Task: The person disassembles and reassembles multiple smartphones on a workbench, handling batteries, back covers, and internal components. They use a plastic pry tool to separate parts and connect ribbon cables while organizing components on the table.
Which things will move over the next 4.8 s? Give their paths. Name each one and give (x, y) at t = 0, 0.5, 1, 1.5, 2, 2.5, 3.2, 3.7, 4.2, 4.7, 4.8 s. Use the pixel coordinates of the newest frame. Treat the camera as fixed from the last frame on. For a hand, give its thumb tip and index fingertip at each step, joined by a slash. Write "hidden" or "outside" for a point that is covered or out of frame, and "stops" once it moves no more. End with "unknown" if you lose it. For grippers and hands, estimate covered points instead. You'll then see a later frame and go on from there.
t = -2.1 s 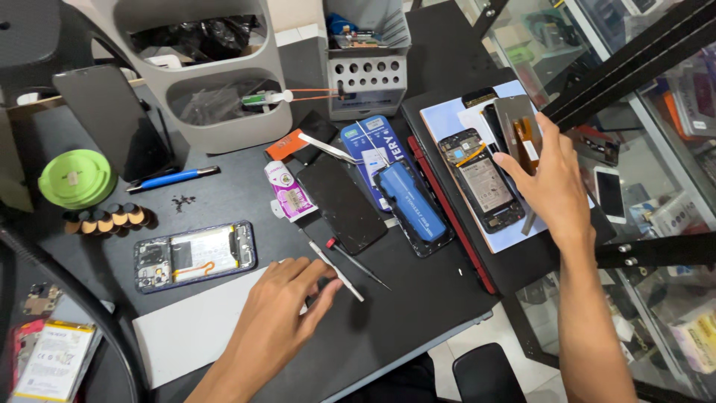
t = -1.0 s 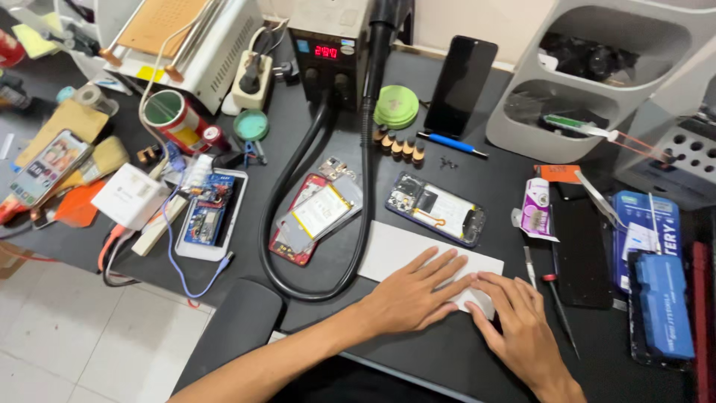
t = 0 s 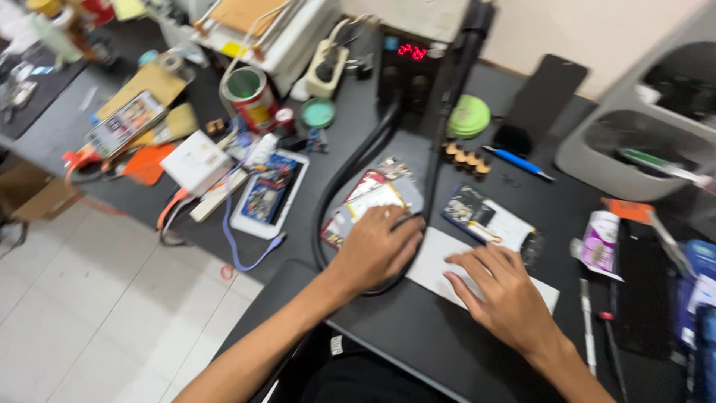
small phone motherboard: (395, 169) (395, 169) (395, 169) (433, 201) (479, 240) (515, 294) stops
white battery with yellow edges: (375, 200) (377, 206) (344, 183) (354, 189) (366, 204) stops
grey phone back cover: (380, 201) (386, 206) (348, 175) (360, 180) (374, 195) (373, 197) (367, 201) stops
left hand: (418, 242)/(419, 223) (382, 231)/(372, 197) (362, 192)/(338, 167) (372, 201)/(351, 173) (386, 219)/(369, 191) (392, 222)/(379, 203) (436, 236)/(431, 214) (487, 251)/(490, 224) (511, 260)/(518, 231) (497, 251)/(502, 227) (492, 250)/(499, 224)
right hand: (449, 280)/(452, 263) (401, 226)/(399, 188) (408, 199)/(402, 176) (395, 177)/(399, 166) (491, 245)/(500, 244) (532, 315)/(546, 284) (646, 358)/(661, 345) outside outside outside outside

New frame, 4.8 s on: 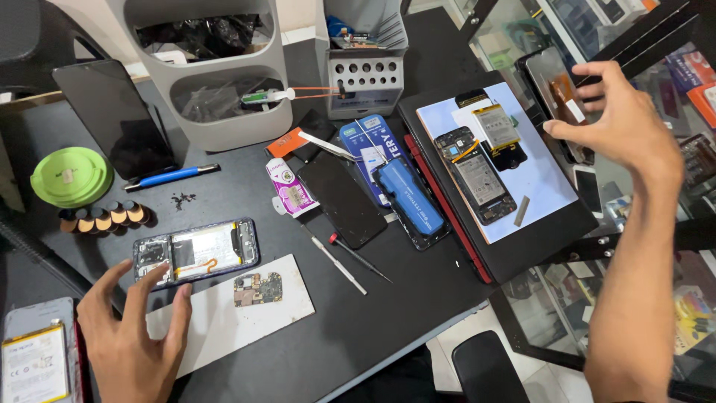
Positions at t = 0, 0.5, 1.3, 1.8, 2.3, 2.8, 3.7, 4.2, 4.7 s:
white battery with yellow edges: (35, 364) (35, 364) (35, 364) (35, 364) (35, 364) (46, 352) (65, 343) (59, 348) (55, 341)
grey phone back cover: (39, 349) (39, 349) (39, 349) (39, 349) (39, 349) (44, 345) (61, 334) (56, 339) (51, 331)
red phone housing: (79, 353) (79, 353) (79, 353) (79, 353) (79, 353) (79, 353) (74, 349) (71, 346) outside
display panel with amber flex cable: (558, 98) (508, 131) (496, 139) stops
left hand: (184, 293)/(161, 270) (178, 296)/(152, 275) (181, 309)/(159, 287) (216, 343)/(202, 318) (189, 358)/(176, 334) outside (67, 389)/outside (57, 389)/(7, 371) outside
right hand: (549, 134)/(584, 70) (500, 154)/(526, 99) (467, 149)/(494, 106) (281, 316)/(268, 291) (245, 326)/(231, 303) (115, 374)/(90, 362) (113, 357)/(80, 342) (195, 294)/(172, 242) (200, 297)/(172, 245)

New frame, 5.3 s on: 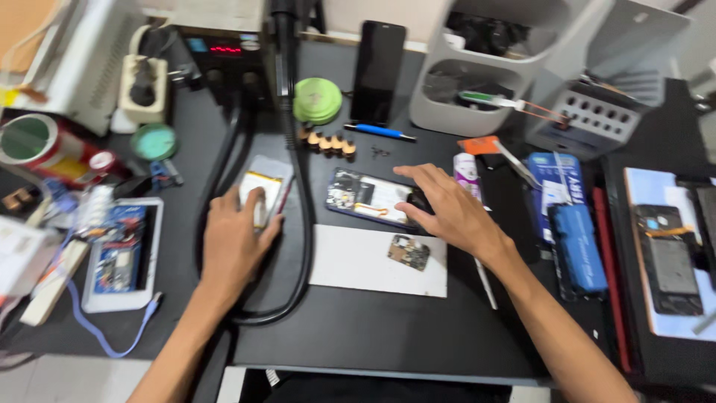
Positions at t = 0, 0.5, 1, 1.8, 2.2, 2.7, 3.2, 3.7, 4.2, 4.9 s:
red phone housing: (282, 201) (250, 248) stops
black smartphone with dark blue back: (509, 213) (509, 213) (509, 213) (509, 213) (509, 213) (509, 213) (509, 213) (509, 213) (509, 213) (525, 212)
left hand: (278, 220)/(261, 194) (317, 205)/(307, 175) (426, 227)/(436, 196) (565, 274)/(574, 255) (560, 271)/(568, 256) (635, 256)/(637, 240) (578, 238)/(581, 232) (534, 247)/(536, 239) (504, 243)/(503, 236) (483, 238)/(483, 230)
right hand: (399, 209)/(401, 170) (427, 289)/(419, 259) (558, 241)/(606, 203) outside outside (711, 268)/outside outside (627, 238)/(671, 203) (535, 243)/(562, 216) (552, 237)/(552, 219)

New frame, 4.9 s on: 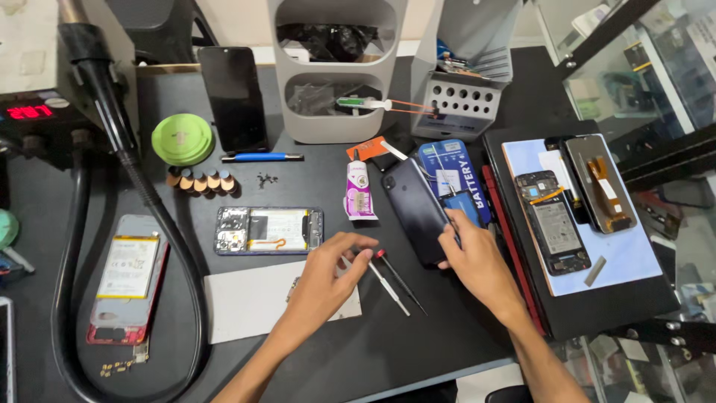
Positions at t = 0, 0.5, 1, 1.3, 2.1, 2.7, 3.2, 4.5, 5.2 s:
small phone motherboard: (294, 290) (294, 290) (294, 290) (294, 290) (294, 290) (294, 290) (294, 290) (313, 239) (293, 278)
black smartphone with dark blue back: (418, 210) (390, 224) (411, 209) stops
phone screen frame with orange ribbon: (234, 98) (234, 98) (234, 98) (234, 98) (234, 98) (228, 83) (221, 113) (278, 307) (293, 323)
left hand: (370, 254)/(373, 244) (377, 273)/(378, 259) (308, 246)/(305, 224) (312, 248)/(309, 225) (352, 225)/(344, 200) (260, 99)/(177, 52) (174, 98)/(238, 91) (274, 300)/(275, 267) (290, 317)/(290, 290)
right hand: (443, 232)/(443, 212) (391, 261)/(408, 251) (400, 248)/(411, 232) (399, 255)/(405, 235) (541, 224)/(554, 212) (503, 254)/(512, 233) (449, 260)/(448, 239) (333, 244)/(330, 231) (314, 273)/(311, 265)

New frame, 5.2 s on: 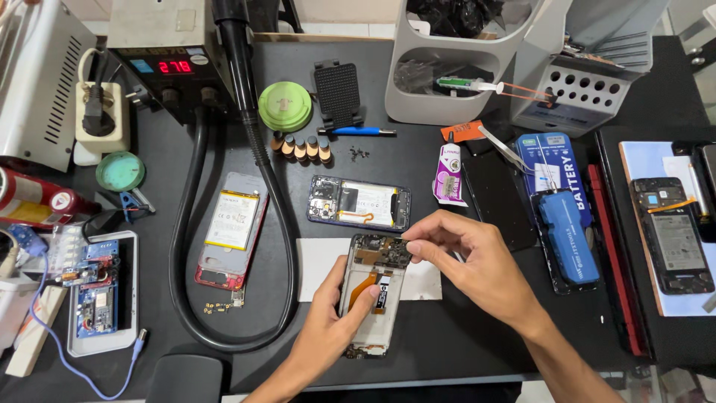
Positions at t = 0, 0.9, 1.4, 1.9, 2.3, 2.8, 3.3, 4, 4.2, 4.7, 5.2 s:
small phone motherboard: (381, 252) (378, 256) (378, 263) (368, 261) (366, 256) (377, 269) (387, 293) (390, 293) (389, 295) (376, 268) (259, 236)
phone screen frame with orange ribbon: (374, 296) (372, 295) (373, 302) (369, 304) (366, 301) (374, 303) (384, 324) (387, 332) (387, 329) (371, 313) (271, 282)
left hand: (379, 289)/(378, 264) (356, 270)/(374, 273) (359, 274)/(373, 275) (347, 267)/(376, 260) (341, 266)/(370, 257) (374, 297)/(380, 267) (384, 319)/(389, 292) (386, 326)/(391, 297) (384, 324)/(390, 295) (375, 294)/(382, 267) (253, 255)/(263, 239)
right hand: (411, 250)/(407, 242) (406, 253)/(404, 247) (403, 257)/(405, 251) (398, 259)/(399, 240) (390, 261)/(380, 256) (406, 277)/(406, 269) (422, 308)/(421, 298) (428, 304)/(422, 292) (427, 308)/(421, 296) (407, 279)/(400, 271) (349, 248)/(349, 244)

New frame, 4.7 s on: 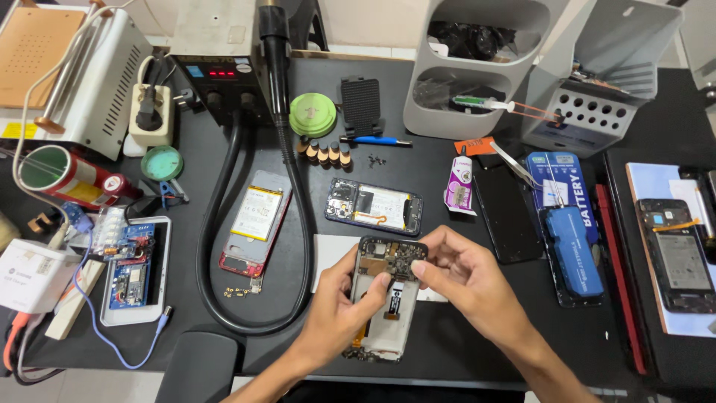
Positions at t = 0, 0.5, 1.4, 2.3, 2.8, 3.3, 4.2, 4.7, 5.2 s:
small phone motherboard: (390, 259) (281, 226) (197, 210) (342, 187) (391, 185) (396, 201) (400, 203) (429, 248) (390, 266)
white battery with yellow edges: (256, 213) (256, 213) (263, 191) (431, 220) (410, 246) (394, 252) (392, 255) (410, 290) (360, 226)
phone screen frame with orange ribbon: (384, 298) (291, 269) (222, 242) (346, 228) (391, 224) (394, 240) (395, 242) (413, 281) (369, 231)
left hand: (388, 280)/(396, 257) (278, 241)/(287, 229) (191, 224)/(207, 207) (342, 233)/(334, 191) (376, 250)/(373, 193) (390, 259)/(376, 207) (388, 256)/(378, 210) (408, 286)/(410, 270) (351, 218)/(364, 208)
right hand: (418, 269)/(412, 262) (366, 241)/(365, 239) (262, 205)/(255, 186) (444, 212)/(435, 208) (427, 247)/(422, 234) (411, 253)/(416, 240) (414, 246)/(418, 250) (428, 244)/(418, 243) (402, 267)/(393, 265)

